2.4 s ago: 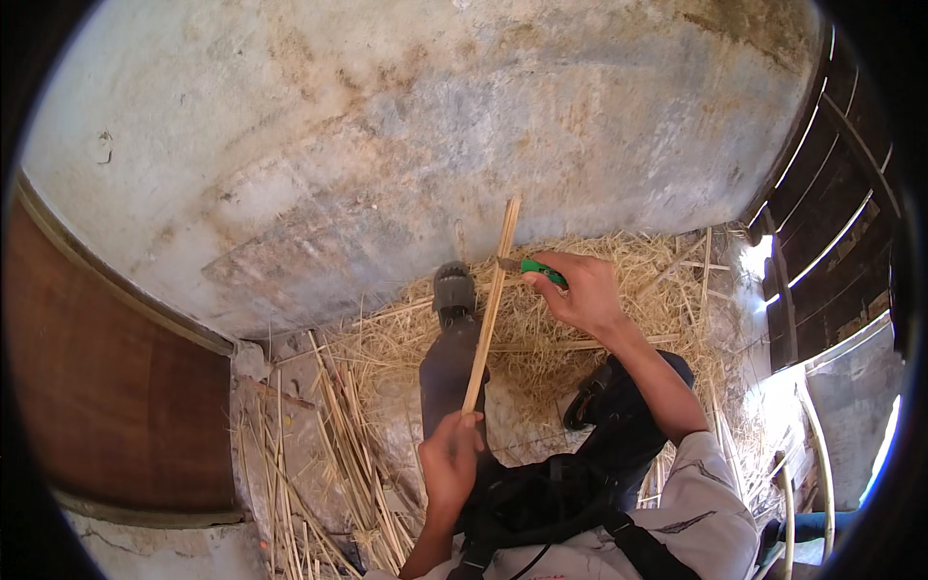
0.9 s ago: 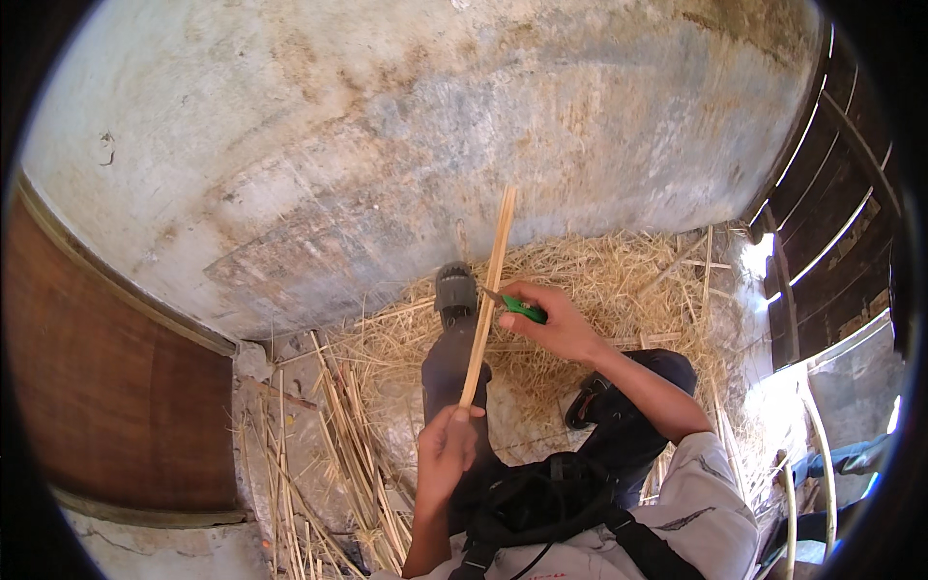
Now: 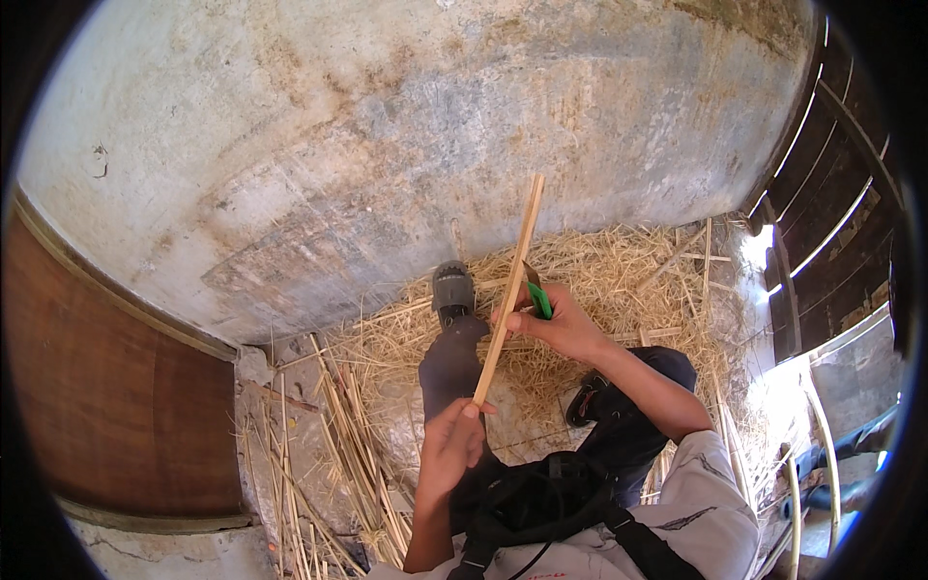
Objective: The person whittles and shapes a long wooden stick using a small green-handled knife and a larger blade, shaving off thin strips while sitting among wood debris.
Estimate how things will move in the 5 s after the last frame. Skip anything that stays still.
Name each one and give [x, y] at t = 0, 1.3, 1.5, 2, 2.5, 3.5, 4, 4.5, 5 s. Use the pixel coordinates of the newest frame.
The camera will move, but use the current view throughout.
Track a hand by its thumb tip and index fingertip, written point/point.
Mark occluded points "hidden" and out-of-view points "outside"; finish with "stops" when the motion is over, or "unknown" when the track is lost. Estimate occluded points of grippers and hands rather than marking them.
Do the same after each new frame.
green-handled utility knife: [538, 294] [486, 343] [484, 350] [470, 370] [522, 257] [483, 359] [481, 345] [519, 270] [534, 268]
bundle of long thin wooden strips: [506, 310] [471, 298] [471, 298] [452, 298] [470, 316] [469, 292] [463, 291] [473, 314] [485, 328]
left hand: [473, 406]/[491, 410] [468, 400]/[474, 387] [468, 398]/[478, 391] [454, 390]/[458, 393] [463, 412]/[469, 405] [459, 392]/[464, 380] [453, 395]/[467, 386] [459, 416]/[471, 409] [471, 425]/[480, 420]
right hand: [504, 319]/[501, 321] [486, 358]/[493, 337] [485, 367]/[490, 345] [473, 385]/[483, 363] [521, 265]/[532, 257] [486, 375]/[489, 349] [481, 360]/[491, 337] [506, 282]/[519, 265] [523, 280]/[531, 263]

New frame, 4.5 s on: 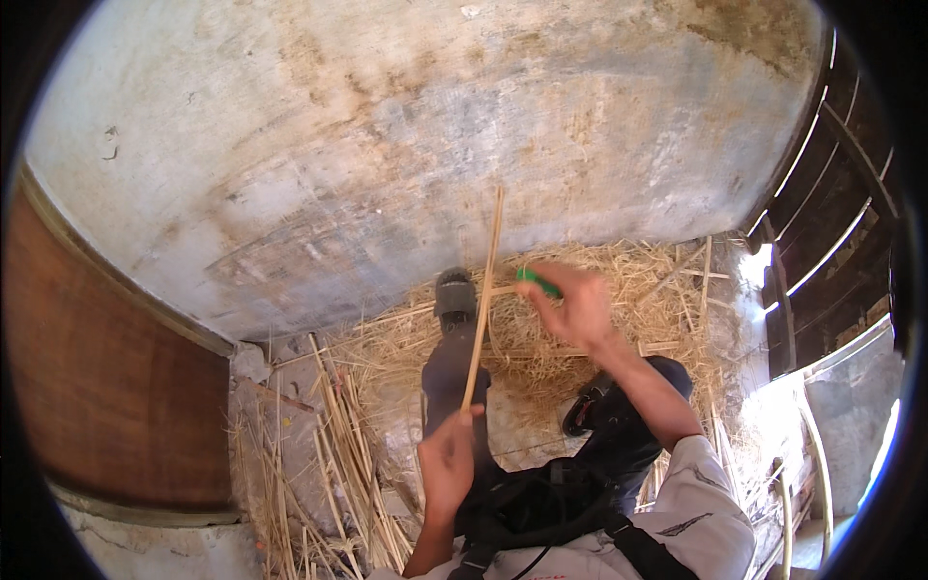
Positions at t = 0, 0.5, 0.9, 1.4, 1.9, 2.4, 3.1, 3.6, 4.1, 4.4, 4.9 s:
green-handled utility knife: [529, 277] [543, 276] [548, 272] [582, 236] [591, 261] [587, 262] [502, 344] [509, 314] [592, 218] [559, 268] [498, 352]
bundle of long thin wooden strips: [481, 319] [492, 333] [501, 338] [507, 346] [519, 348] [515, 343] [482, 325] [478, 342] [497, 379] [482, 364] [477, 348]
left hand: [465, 419]/[476, 412] [475, 428]/[483, 424] [477, 428]/[485, 431] [479, 437]/[483, 435] [486, 430]/[473, 414] [496, 389]/[490, 370] [479, 378]/[481, 363] [476, 386]/[479, 376] [484, 428]/[486, 416] [478, 412]/[472, 396] [477, 399]/[465, 383]
right hand: [516, 288]/[529, 272] [532, 287]/[540, 271] [540, 286]/[547, 268] [577, 246]/[562, 251] [560, 268]/[543, 267] [561, 263]/[544, 263] [504, 360]/[510, 335] [510, 326]/[521, 306] [587, 220]/[589, 228] [553, 274]/[548, 271] [499, 367]/[508, 343]

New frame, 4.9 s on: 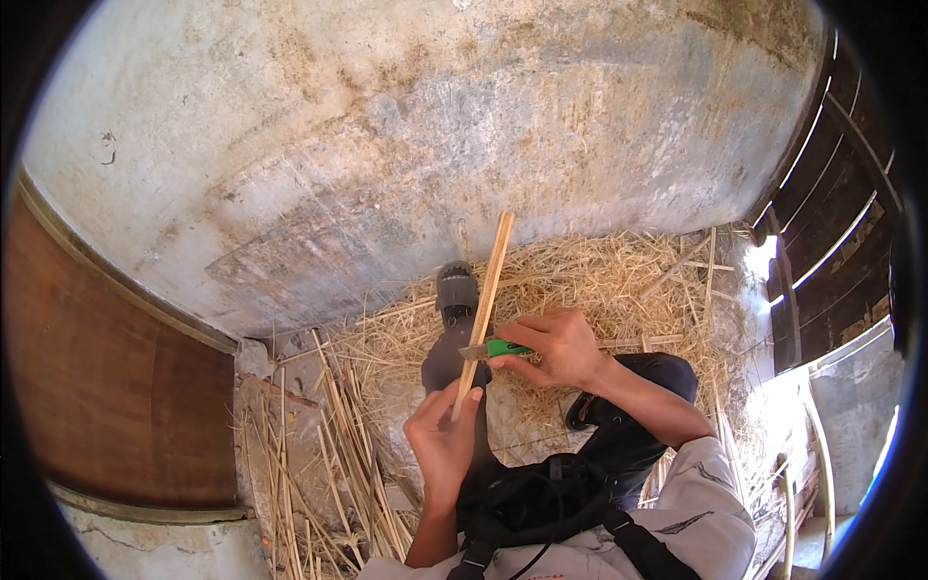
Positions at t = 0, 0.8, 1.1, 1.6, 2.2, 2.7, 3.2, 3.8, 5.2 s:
green-handled utility knife: [496, 348] [524, 283] [590, 210] [568, 252] [576, 265] [580, 256] [579, 254] [579, 254] [570, 265]
bundle of long thin wooden strips: [476, 344] [477, 358] [492, 381] [489, 374] [492, 376] [494, 379] [495, 381] [498, 378] [493, 370]
left hand: [475, 395]/[464, 379] [473, 407]/[462, 394] [479, 434]/[468, 419] [482, 416]/[470, 400] [475, 411]/[473, 402] [481, 409]/[477, 406] [479, 418]/[478, 410] [486, 420]/[482, 401] [481, 410]/[485, 409]
right hand: [497, 363]/[506, 338] [517, 295]/[525, 278] [580, 214]/[589, 221] [537, 268]/[530, 263] [538, 277]/[537, 266] [540, 275]/[540, 267] [541, 274]/[542, 273] [543, 271]/[538, 265] [535, 276]/[533, 277]

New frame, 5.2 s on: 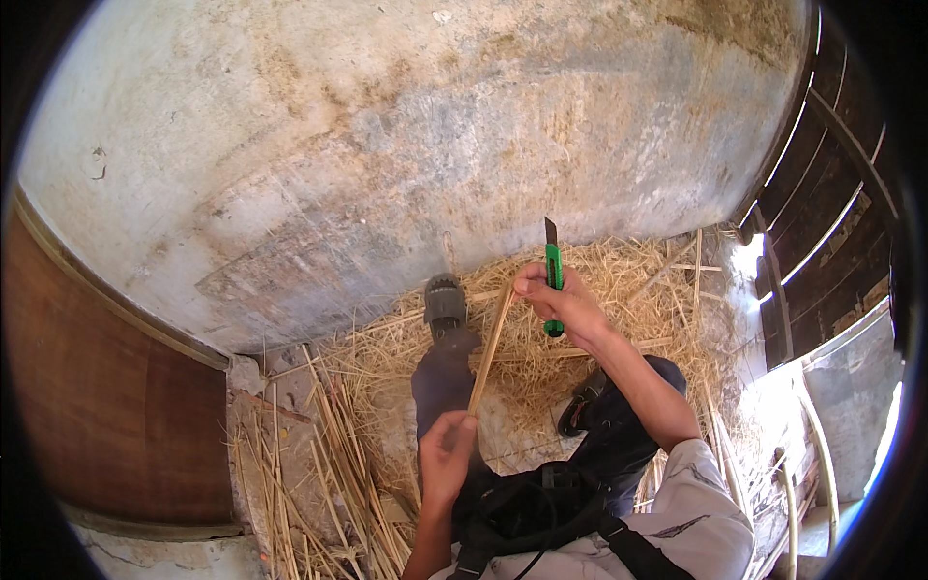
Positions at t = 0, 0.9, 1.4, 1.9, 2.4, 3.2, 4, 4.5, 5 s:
green-handled utility knife: [554, 274] [560, 272] [550, 283] [520, 311] [515, 327] [497, 349] [499, 374] [499, 385] [500, 384]
bundle of long thin wooden strips: [481, 380] [484, 381] [477, 384] [475, 390] [462, 398] [461, 391] [419, 370] [390, 375] [390, 368]
left hand: [471, 419]/[475, 418] [475, 420]/[481, 422] [472, 422]/[479, 425] [468, 423]/[477, 426] [455, 426]/[463, 427] [457, 414]/[459, 414] [414, 397]/[421, 400] [396, 389]/[403, 390] [393, 380]/[401, 380]
right hand: [520, 286]/[518, 287] [525, 290]/[518, 285] [516, 305]/[511, 294] [509, 320]/[512, 299] [527, 332]/[496, 318] [509, 352]/[492, 328] [509, 379]/[492, 371] [505, 399]/[493, 388] [506, 397]/[496, 388]

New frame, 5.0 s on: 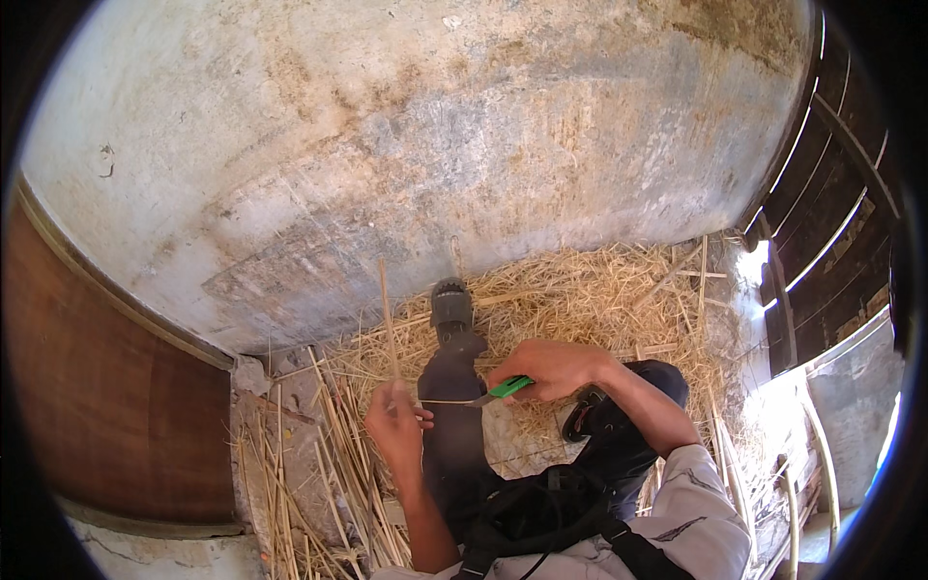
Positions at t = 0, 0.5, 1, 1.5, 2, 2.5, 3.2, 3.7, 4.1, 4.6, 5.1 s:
green-handled utility knife: [506, 389] [558, 295] [538, 287] [592, 262] [521, 312] [490, 355] [506, 317] [553, 251] [569, 258] [569, 279] [570, 279]
bundle of long thin wooden strips: [396, 371] [324, 387] [467, 378] [522, 358] [468, 300] [482, 290] [479, 320] [492, 367] [501, 370] stops
left hand: [400, 384]/[407, 383] [327, 409]/[345, 407] [461, 396]/[480, 390] [492, 427]/[489, 409] [455, 406]/[462, 395] [464, 401]/[464, 384] [464, 418]/[461, 406] [470, 451]/[467, 440] [473, 450]/[472, 436] [481, 414]/[478, 390] [496, 403]/[489, 385]
right hand: [511, 402]/[501, 393] [546, 313]/[539, 298] [507, 306]/[497, 291] [557, 260]/[549, 264] [519, 322]/[521, 303] [494, 368]/[501, 345] [508, 322]/[517, 304] [552, 253]/[557, 248] [542, 265]/[535, 271] [535, 291]/[531, 298] [534, 298]/[537, 302]

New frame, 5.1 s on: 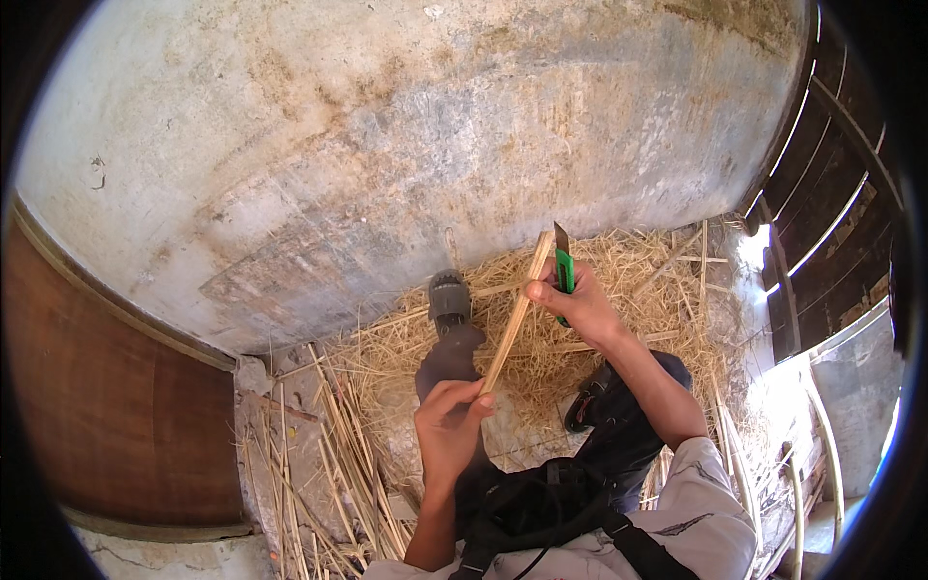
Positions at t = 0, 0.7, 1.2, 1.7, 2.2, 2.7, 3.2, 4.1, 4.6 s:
green-handled utility knife: [564, 270] [558, 270] [554, 270] [558, 269] [559, 271] [562, 262] [586, 249] [541, 287] [609, 246]
bundle of long thin wooden strips: [497, 362] [493, 363] [485, 362] [484, 363] [483, 375] [487, 365] [496, 355] [362, 332] [442, 333]
left hand: [492, 398]/[485, 380] [489, 376]/[482, 366] [481, 370]/[481, 365] [479, 366]/[480, 365] [464, 369]/[470, 367] [419, 364]/[408, 349] [466, 411]/[469, 400] [272, 417]/[277, 390] [378, 386]/[385, 361]
right hand: [526, 290]/[530, 294] [517, 291]/[527, 295] [518, 293]/[517, 291] [519, 291]/[520, 284] [518, 291]/[523, 290] [523, 285]/[529, 285] [551, 247]/[551, 248] [513, 293]/[492, 275] [586, 230]/[566, 237]

